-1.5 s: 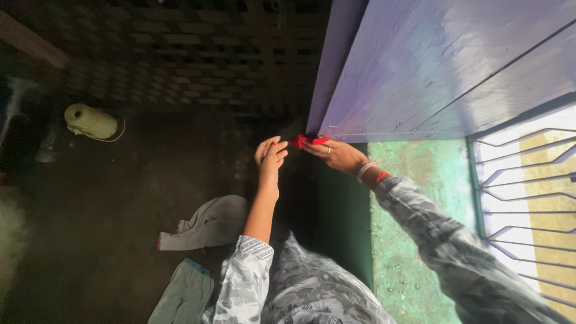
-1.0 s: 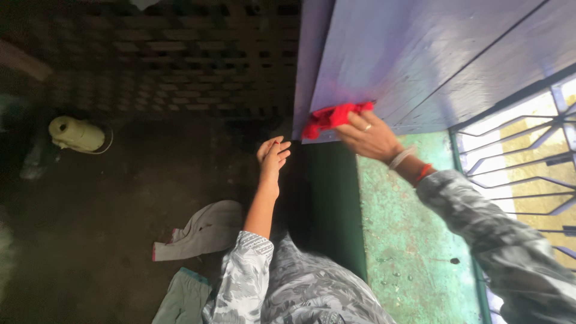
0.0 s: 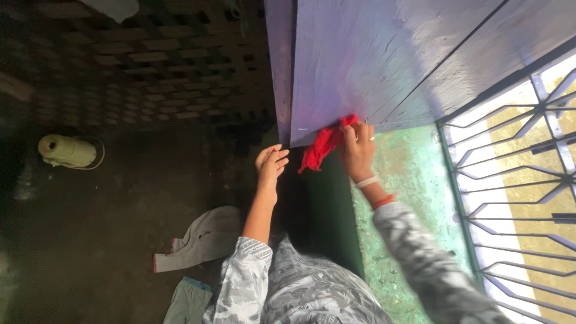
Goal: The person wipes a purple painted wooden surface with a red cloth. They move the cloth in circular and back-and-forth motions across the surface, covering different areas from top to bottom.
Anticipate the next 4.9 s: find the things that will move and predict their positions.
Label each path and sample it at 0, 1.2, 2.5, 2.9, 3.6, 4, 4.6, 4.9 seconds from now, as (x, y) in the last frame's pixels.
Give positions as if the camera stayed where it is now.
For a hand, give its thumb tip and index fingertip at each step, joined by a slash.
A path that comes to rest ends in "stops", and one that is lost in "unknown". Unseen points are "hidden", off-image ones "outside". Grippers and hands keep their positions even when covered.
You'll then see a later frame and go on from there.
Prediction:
red cloth: (326, 142) (378, 125) (424, 115) (411, 131) (474, 102) (418, 128) (425, 126) (448, 113)
left hand: (275, 150)/(281, 146) (290, 138)/(270, 112) (316, 127)/(280, 114) stops
right hand: (344, 139)/(343, 125) (381, 123)/(381, 119) (425, 112)/(427, 110) (436, 117)/(421, 114) (491, 108)/(494, 99) (434, 123)/(449, 114) (430, 124)/(446, 118) (445, 118)/(452, 111)

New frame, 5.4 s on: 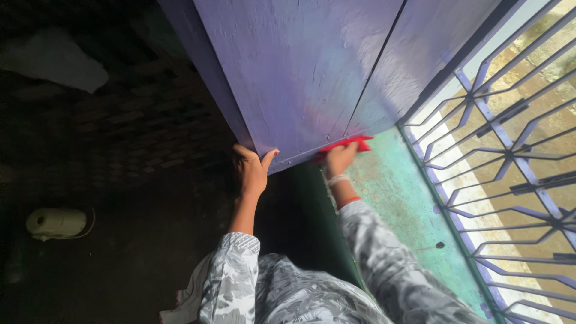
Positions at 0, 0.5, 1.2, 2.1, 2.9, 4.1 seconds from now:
red cloth: (345, 145) (313, 156) (302, 154) (361, 125) (295, 136) (263, 128)
left hand: (277, 152)/(246, 147) (277, 152)/(247, 147) (278, 151)/(248, 145) (276, 150)/(245, 142) (251, 142)/(248, 135) (217, 152)/(238, 141)
right hand: (342, 146)/(347, 140) (316, 161)/(319, 153) (303, 151)/(302, 147) (356, 123)/(354, 121) (300, 134)/(300, 130) (267, 157)/(256, 149)

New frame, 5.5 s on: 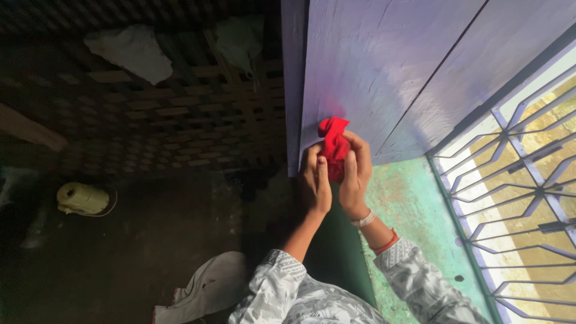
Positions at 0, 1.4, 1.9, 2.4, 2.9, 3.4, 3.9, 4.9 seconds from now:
red cloth: (334, 146) (327, 146) (355, 109) (370, 87) (391, 106) (383, 138) (418, 122) (484, 80)
left hand: (319, 160)/(324, 148) (257, 141)/(277, 132) (293, 114)/(277, 109) (293, 120)/(275, 108) (312, 121)/(273, 108) (312, 123)/(286, 114) (312, 121)/(284, 111) (311, 122)/(280, 107)
right hand: (348, 151)/(346, 133) (323, 164)/(311, 147) (325, 131)/(344, 108) (340, 113)/(370, 87) (356, 122)/(399, 101) (355, 144)/(394, 128) (398, 122)/(433, 118) (464, 91)/(494, 84)

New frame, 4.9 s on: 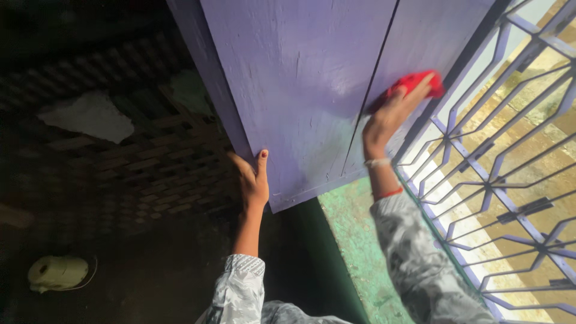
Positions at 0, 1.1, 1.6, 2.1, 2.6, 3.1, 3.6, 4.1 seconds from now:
red cloth: (412, 88) (389, 133) (359, 94) (402, 50) (372, 69) (378, 44) (343, 85) (256, 124)
left hand: (264, 152)/(236, 142) (265, 150)/(235, 141) (264, 146)/(245, 137) (251, 116)/(224, 106) (248, 119)/(224, 110) (246, 121)/(232, 112) (238, 128)/(225, 110) (189, 137)/(222, 111)
right hand: (397, 100)/(422, 89) (408, 119)/(408, 124) (338, 114)/(362, 87) (373, 66)/(406, 37) (350, 85)/(377, 53) (352, 68)/(384, 35) (332, 95)/(349, 56) (249, 151)/(224, 137)

